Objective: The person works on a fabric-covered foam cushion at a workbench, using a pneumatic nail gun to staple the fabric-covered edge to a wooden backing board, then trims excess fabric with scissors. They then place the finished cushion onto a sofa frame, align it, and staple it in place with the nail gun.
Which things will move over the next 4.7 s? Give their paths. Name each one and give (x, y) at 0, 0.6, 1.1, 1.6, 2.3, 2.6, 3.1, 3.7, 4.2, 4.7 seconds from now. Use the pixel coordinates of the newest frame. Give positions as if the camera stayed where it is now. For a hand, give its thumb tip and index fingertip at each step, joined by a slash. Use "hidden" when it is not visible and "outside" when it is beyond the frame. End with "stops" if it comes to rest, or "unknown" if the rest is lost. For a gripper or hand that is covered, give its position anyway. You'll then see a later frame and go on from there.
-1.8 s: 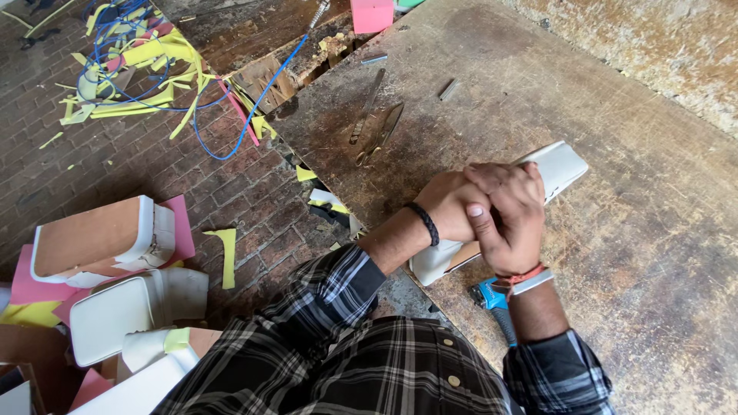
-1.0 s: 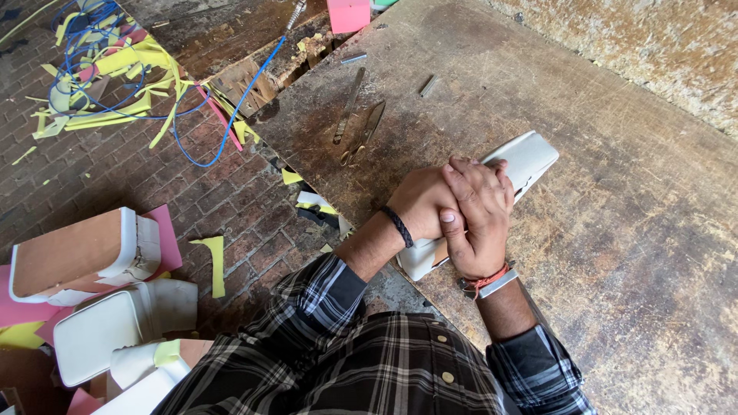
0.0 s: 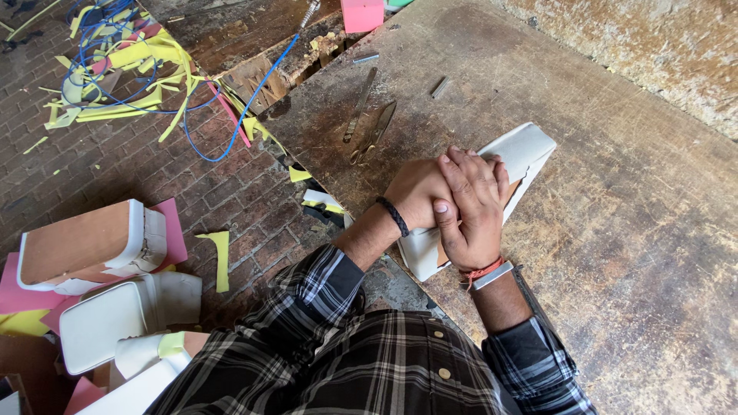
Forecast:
white fabric-covered cushion with wooden backing: (477, 202) (484, 198) (482, 207) (504, 206) (502, 189) (487, 177) (483, 211) (499, 154) (505, 141) (488, 172)
left hand: (473, 201)/(471, 184) (482, 204)/(487, 174) (506, 208)/(520, 150) (469, 209)/(473, 194) (450, 154)/(428, 141) (421, 125)/(429, 116) (431, 151)/(440, 169) (444, 136)/(441, 131) (444, 103)/(438, 80) (460, 105)/(439, 84)
right hand: (435, 200)/(442, 158) (444, 200)/(450, 155) (528, 141)/(527, 120) (590, 142)/(593, 134) (603, 199)/(590, 189) (566, 184)/(564, 176) (571, 219)/(532, 217) (541, 218)/(571, 183) (596, 175)/(607, 140) (587, 140)/(590, 138)

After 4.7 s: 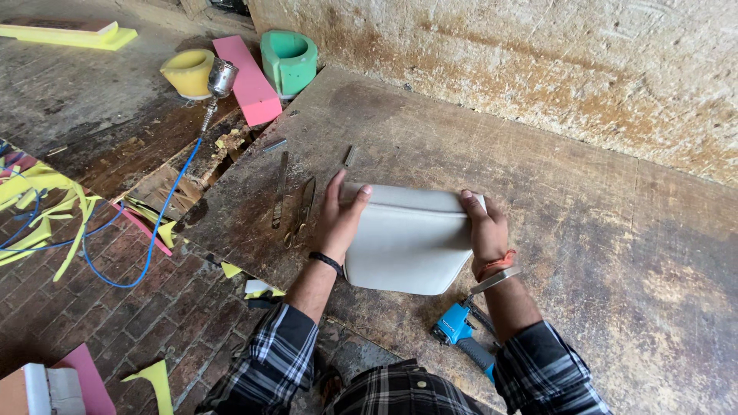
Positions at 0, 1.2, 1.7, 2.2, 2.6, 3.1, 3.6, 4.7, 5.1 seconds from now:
white fabric-covered cushion with wooden backing: (407, 237) (393, 197) (383, 200) (355, 210) (313, 200) (292, 170) (364, 171) (414, 247) (391, 251)
blue pneumatic staple gun: (466, 337) (466, 337) (466, 337) (466, 337) (466, 337) (466, 337) (466, 337) (492, 327) (409, 304)
left hand: (365, 190)/(342, 174) (381, 154)/(372, 134) (367, 160)/(363, 142) (341, 177)/(338, 160) (307, 185)/(301, 156) (280, 165)/(277, 135) (351, 172)/(334, 138) (351, 280)/(364, 276) (373, 281)/(376, 247)
right hand: (470, 194)/(473, 188) (408, 167)/(425, 143) (398, 169)/(415, 147) (378, 178)/(396, 157) (316, 187)/(321, 156) (316, 173)/(340, 135) (397, 187)/(425, 146) (482, 345)/(489, 352) (408, 325)/(422, 332)

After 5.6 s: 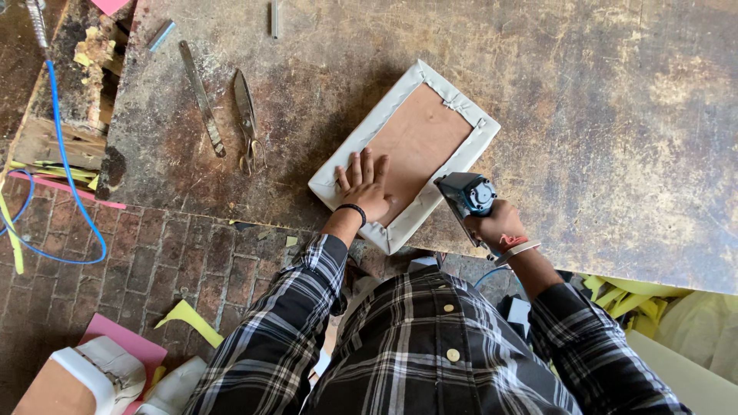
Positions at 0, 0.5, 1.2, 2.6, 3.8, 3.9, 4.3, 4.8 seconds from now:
white fabric-covered cushion with wooden backing: (406, 156) (405, 154) (415, 146) (408, 145) (408, 145) (408, 145) (408, 145) (420, 147)
blue pneumatic staple gun: (469, 202) (482, 184) (550, 176) (548, 191) stops
large metal scissors with brass handles: (247, 123) (247, 123) (247, 123) (247, 123) (427, 100) (464, 104) (563, 127) (591, 168)
left hand: (392, 197)/(383, 154) (393, 193)/(383, 149) (420, 176)/(408, 131) (331, 167)/(335, 161) (433, 112)/(441, 95) (476, 114)/(477, 98) (581, 140)/(573, 133) (541, 142)/(540, 137)
right hand: (468, 220)/(478, 223) (481, 203)/(490, 201) (554, 178)/(571, 148) (413, 154)/(407, 142) (429, 153)/(404, 138) (473, 151)/(445, 140) (560, 168)/(537, 168) (591, 194)/(581, 217)

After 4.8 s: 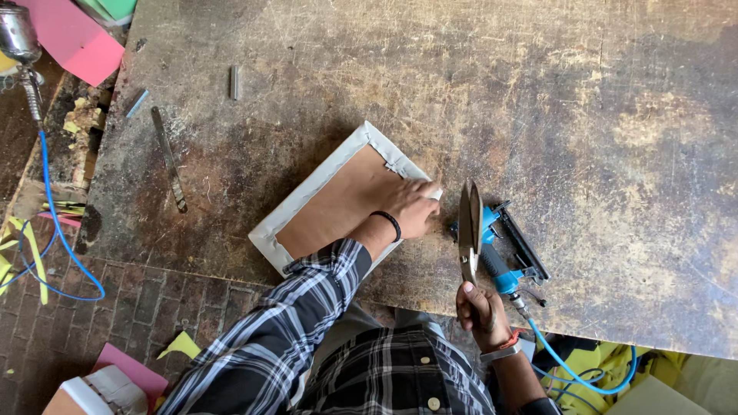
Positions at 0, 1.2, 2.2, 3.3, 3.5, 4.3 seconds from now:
white fabric-covered cushion with wooden backing: (345, 212) (330, 222) stops
large metal scissors with brass handles: (470, 254) (402, 281) (416, 273) (412, 273) stops
left hand: (426, 223)/(429, 216) (394, 219)/(391, 224) (396, 220)/(393, 220) (394, 219)/(391, 218) stops
right hand: (468, 282)/(463, 305) (404, 307)/(407, 328) (418, 307)/(432, 325) (425, 300)/(428, 323) (420, 294)/(425, 317) (414, 300)/(425, 323)

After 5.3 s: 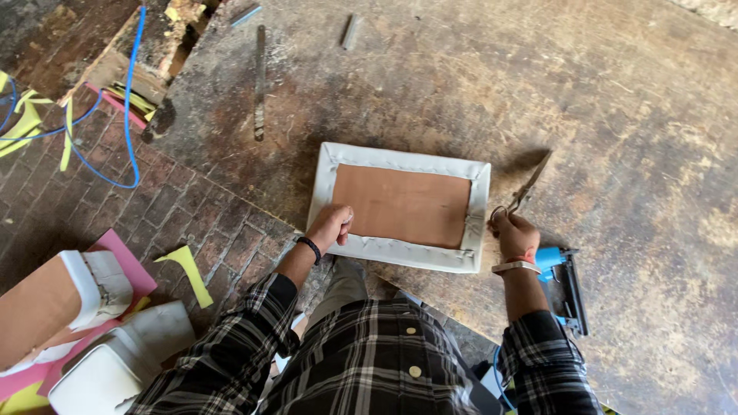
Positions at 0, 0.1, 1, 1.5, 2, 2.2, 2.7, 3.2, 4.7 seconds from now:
white fabric-covered cushion with wooden backing: (400, 206) (400, 206) (376, 221) stops
blue pneumatic staple gun: (560, 284) (560, 284) (560, 284) (560, 284) (551, 303) (549, 298) (486, 245) (489, 240) (530, 294)
left hand: (348, 212)/(342, 225) (319, 202)/(316, 216) (326, 177)/(329, 165) (369, 211)/(372, 184) (450, 252)/(459, 192) (451, 250)/(461, 189) (440, 254)/(458, 187) (431, 244)/(450, 178) (445, 267)/(474, 222)
right hand: (499, 205)/(495, 210) (481, 202)/(495, 197) (415, 238)/(454, 209) (433, 251)/(467, 217) (519, 296)/(568, 288) (532, 303)/(577, 281) (483, 255)/(498, 257) (477, 244)/(497, 248) (459, 276)/(475, 259)

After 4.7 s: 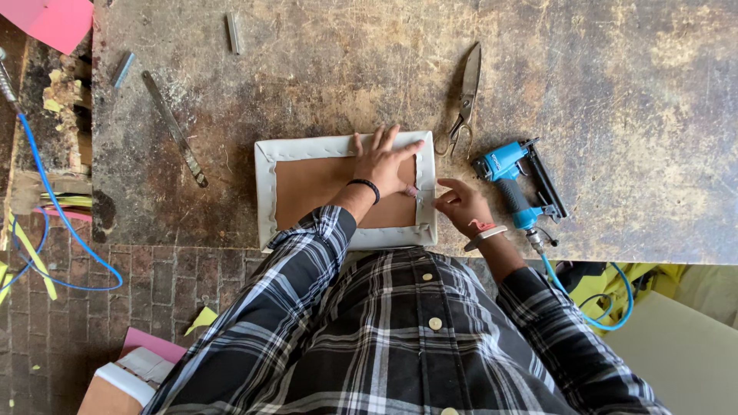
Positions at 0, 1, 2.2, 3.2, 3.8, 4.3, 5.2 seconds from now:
white fabric-covered cushion with wooden backing: (345, 191) (339, 187) (329, 181) (327, 178) (321, 173) (315, 160) (260, 172)
left hand: (415, 199)/(421, 144) (229, 202)/(227, 186) (243, 196)/(234, 163) (322, 182)/(316, 140) (332, 118)/(328, 114) (322, 90)/(320, 91) (329, 170)/(317, 135)
right hand: (429, 202)/(437, 178) (390, 222)/(391, 185) (389, 193)/(389, 172) (366, 216)/(349, 177) (347, 209)/(340, 168) (347, 200)/(341, 159) (271, 189)/(279, 199)

